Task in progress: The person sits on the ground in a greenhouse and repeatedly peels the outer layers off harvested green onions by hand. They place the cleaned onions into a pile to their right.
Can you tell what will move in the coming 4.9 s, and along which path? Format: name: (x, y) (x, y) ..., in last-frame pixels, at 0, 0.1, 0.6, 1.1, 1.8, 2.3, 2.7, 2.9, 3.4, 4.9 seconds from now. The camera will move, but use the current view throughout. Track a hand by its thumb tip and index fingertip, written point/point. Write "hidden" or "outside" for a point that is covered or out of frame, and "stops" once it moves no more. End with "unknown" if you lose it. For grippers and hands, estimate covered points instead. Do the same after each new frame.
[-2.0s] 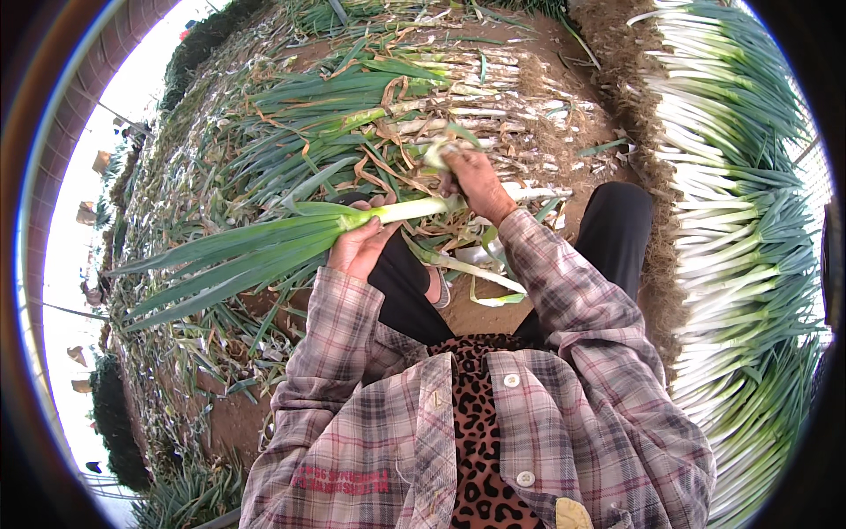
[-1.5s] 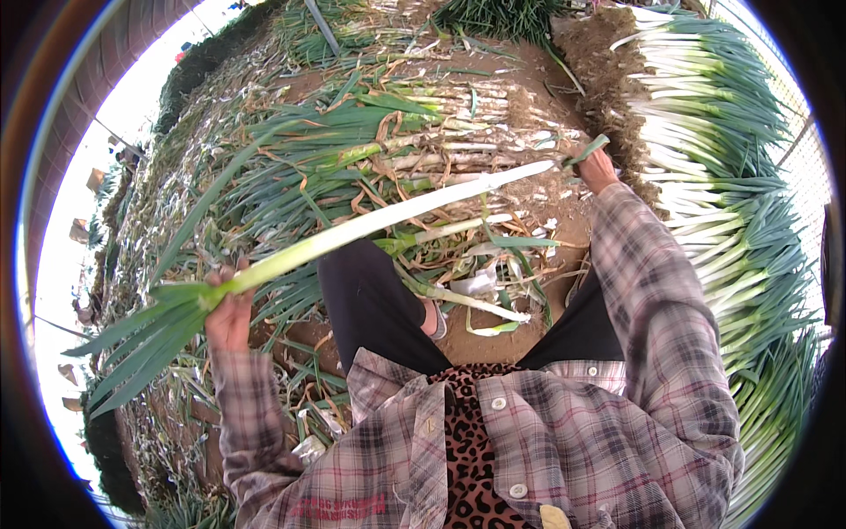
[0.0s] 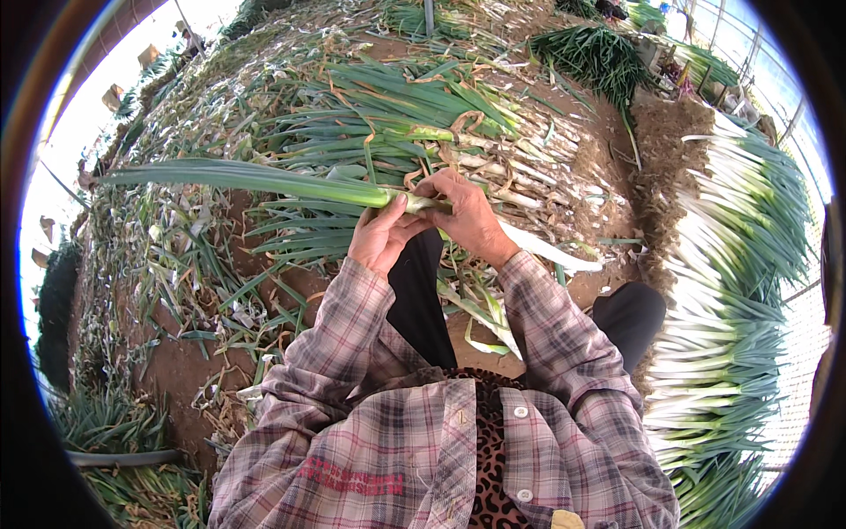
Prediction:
green onion with long white stalk: (390, 198) (388, 200) (405, 213) (367, 209) (355, 224) (368, 240) (366, 247) (370, 241) (362, 232) (362, 240)
left hand: (400, 197)/(406, 192) (400, 196)/(404, 193) (398, 200)/(405, 200) (347, 197)/(354, 200) (324, 216)/(329, 218) (330, 241)/(331, 235) (330, 249)/(327, 238) (328, 239)/(331, 231) (307, 209)/(314, 216) (299, 219)/(304, 229)
right hand: (430, 214)/(427, 195) (431, 211)/(429, 197) (455, 183)/(454, 185) (539, 222)/(542, 202) (579, 194)/(572, 181) (607, 224)/(605, 215) (637, 232)/(638, 229) (602, 238)/(605, 212) (543, 271)/(542, 254) (561, 238)/(554, 232)

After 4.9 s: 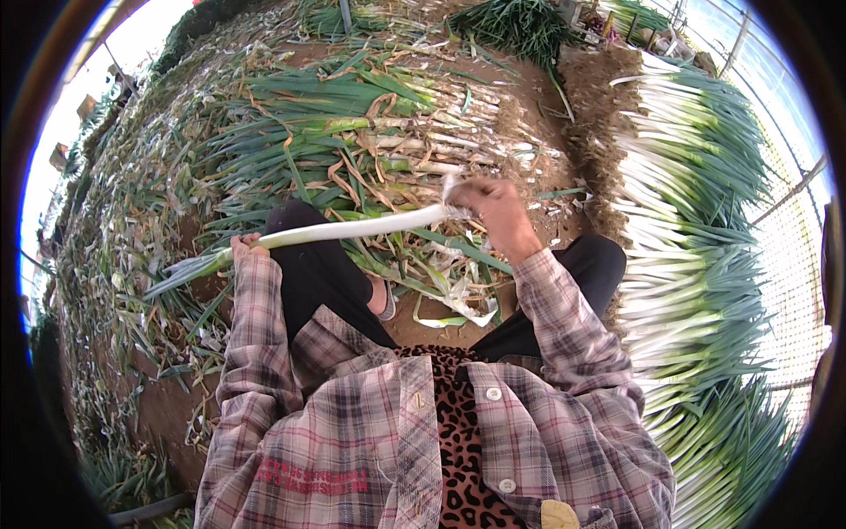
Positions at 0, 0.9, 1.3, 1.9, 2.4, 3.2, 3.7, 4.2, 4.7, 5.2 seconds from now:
green onion with long white stalk: (288, 238) (286, 239) (302, 218) (386, 153) (412, 186) (423, 200) (473, 180) (473, 180) (501, 195) (472, 194)
left hand: (235, 234)/(242, 242) (241, 235)/(245, 242) (269, 205)/(276, 212) (304, 177)/(317, 172) (369, 173)/(353, 148) (258, 174)/(284, 162) (253, 232)/(250, 224) (268, 196)/(270, 191) (194, 240)/(198, 240) (266, 250)/(269, 238)
right hand: (470, 190)/(463, 186) (553, 207)/(542, 234) (434, 245)/(416, 197) (550, 167)/(559, 155) (594, 197)/(597, 178) (597, 205)/(600, 191) (635, 194)/(638, 178) (639, 187)/(640, 172) (629, 217)/(638, 207) (622, 211)/(633, 202)

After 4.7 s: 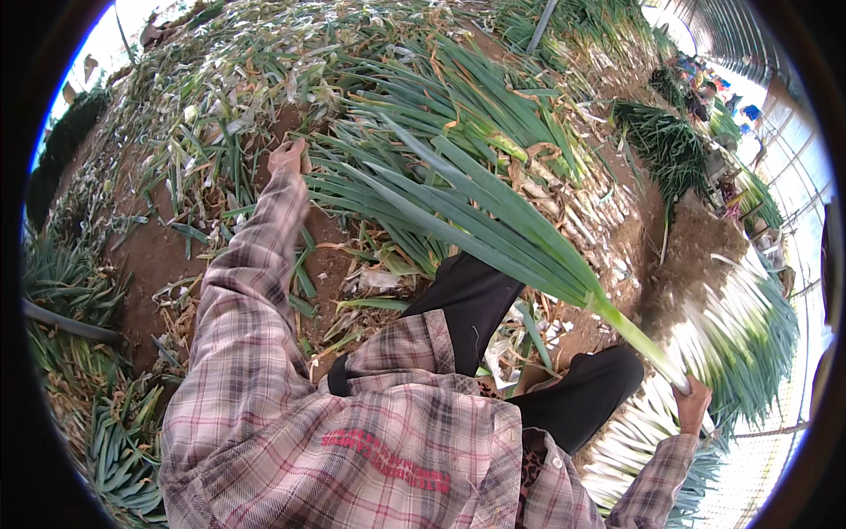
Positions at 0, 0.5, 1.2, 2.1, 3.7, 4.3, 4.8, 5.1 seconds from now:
green onion with long white stalk: (598, 304) (595, 298) (555, 296) (619, 320) hidden hidden hidden hidden
green onion with withered outer leaves: (508, 144) (508, 144) (508, 144) (508, 144) (508, 144) (511, 150) (517, 165) (519, 200)
left hand: (310, 139)/(313, 141) (374, 201)/(384, 192) (342, 196)/(340, 201) (625, 286)/(634, 285) (506, 195)/(508, 190) (502, 189)/(503, 182) (497, 163)/(502, 163) (514, 194)/(512, 184)
right hand: (673, 387)/(684, 384) (672, 380)/(684, 379) (645, 376)/(655, 370) (619, 434)/(627, 431) (609, 259)/(603, 255) (565, 209)/(569, 199) (590, 254)/(596, 241) (546, 259)/(559, 233)

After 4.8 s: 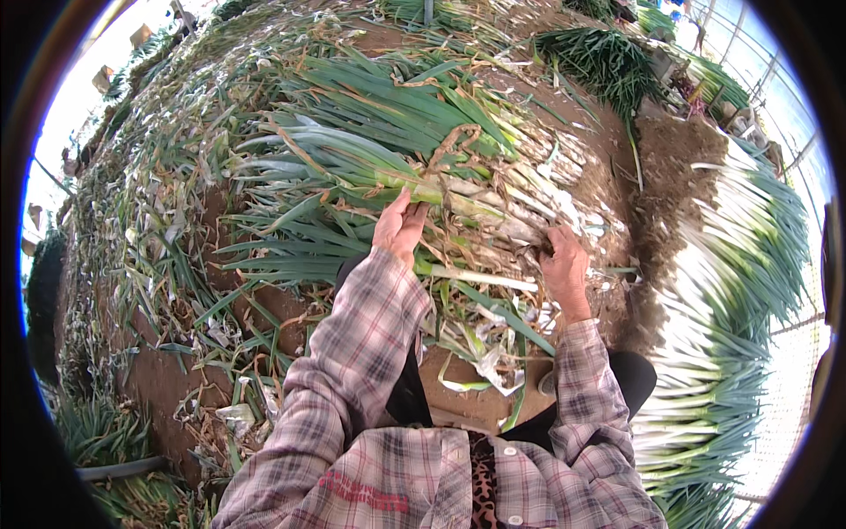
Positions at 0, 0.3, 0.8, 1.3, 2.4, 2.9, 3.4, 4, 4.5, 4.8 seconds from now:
green onion with withered outer leaves: (416, 188) (428, 218) (425, 229) (393, 191) (464, 194) (415, 223) (415, 248) (375, 227) (387, 242) (390, 247)
left hand: (400, 189)/(407, 185) (426, 224)/(422, 209) (431, 253)/(424, 231) (377, 225)/(358, 198) (449, 270)/(463, 273) (402, 238)/(421, 225) (399, 255)/(404, 242) (353, 240)/(354, 227) (372, 260)/(381, 241) (374, 262)/(382, 246)
right hand: (542, 251)/(545, 233) (487, 285)/(492, 250) (471, 303)/(480, 296) (478, 308)/(480, 292) (504, 296)/(500, 300) (430, 286)/(431, 254) (413, 291)/(405, 263) (512, 290)/(528, 270) (403, 310)/(398, 287) (402, 311)/(401, 294)

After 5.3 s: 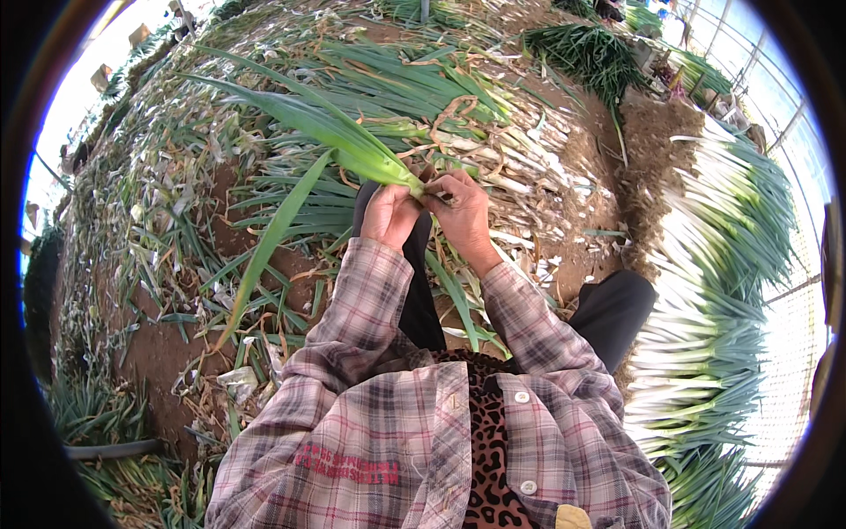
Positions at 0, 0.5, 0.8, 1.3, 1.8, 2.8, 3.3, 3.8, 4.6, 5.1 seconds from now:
green onion with withered outer leaves: (410, 184) (403, 184) (400, 189) (407, 197) (358, 190) (319, 206) (343, 247) (351, 278) (326, 308) (296, 244)
left hand: (408, 181)/(407, 158) (403, 179)/(404, 166) (401, 171)/(399, 160) (413, 184)/(421, 180) (353, 197)/(330, 184) (297, 206)/(286, 202) (353, 264)/(329, 246) (385, 298)/(360, 279) (327, 331)/(300, 313) (298, 255)/(285, 236)
right hand: (429, 200)/(433, 187) (438, 190)/(443, 185) (440, 188)/(442, 188) (458, 184)/(462, 176) (562, 190)/(559, 177) (535, 169)/(540, 161) (546, 205)/(543, 214) (545, 223)/(543, 228) (573, 238)/(567, 243) (545, 203)/(553, 180)

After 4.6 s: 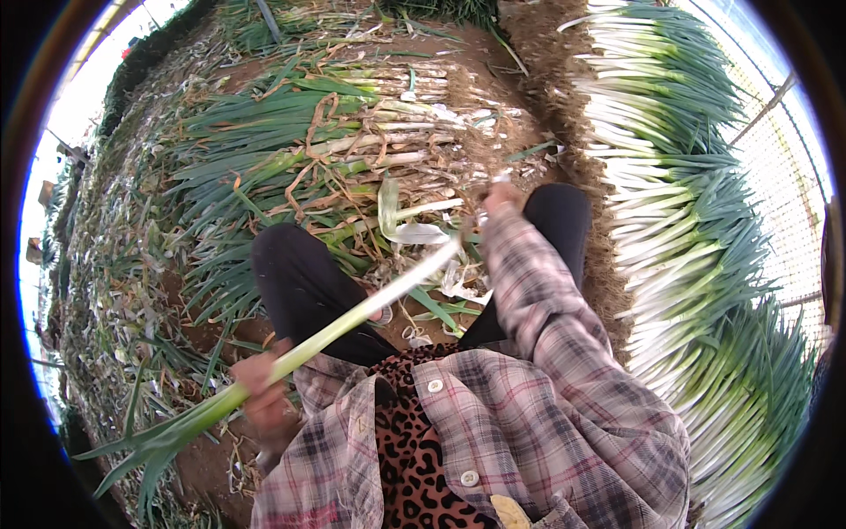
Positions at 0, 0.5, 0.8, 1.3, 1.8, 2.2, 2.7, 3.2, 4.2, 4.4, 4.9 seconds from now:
green onion with withered outer leaves: (271, 372) (230, 324) (269, 247) (325, 170) (362, 190) (390, 175) (446, 116) (501, 121) (545, 167) (551, 175) (505, 147)
left hand: (282, 390)/(253, 386) (236, 332)/(219, 322) (293, 246)/(279, 232) (208, 288)/(199, 272) (233, 271)/(235, 265) (158, 274)/(167, 286) (183, 300)/(172, 289) (221, 257)/(213, 242) (211, 258)/(190, 239) (236, 266)/(234, 257) (197, 340)/(190, 337)
right hand: (496, 177)/(494, 184) (434, 166)/(431, 139) (328, 239)/(318, 216) (398, 172)/(392, 149) (467, 160)/(459, 137) (461, 169)/(452, 148) (521, 136)/(518, 122) (572, 151)/(569, 130) (612, 190)/(607, 168) (609, 193)/(607, 169) (583, 182)/(584, 162)

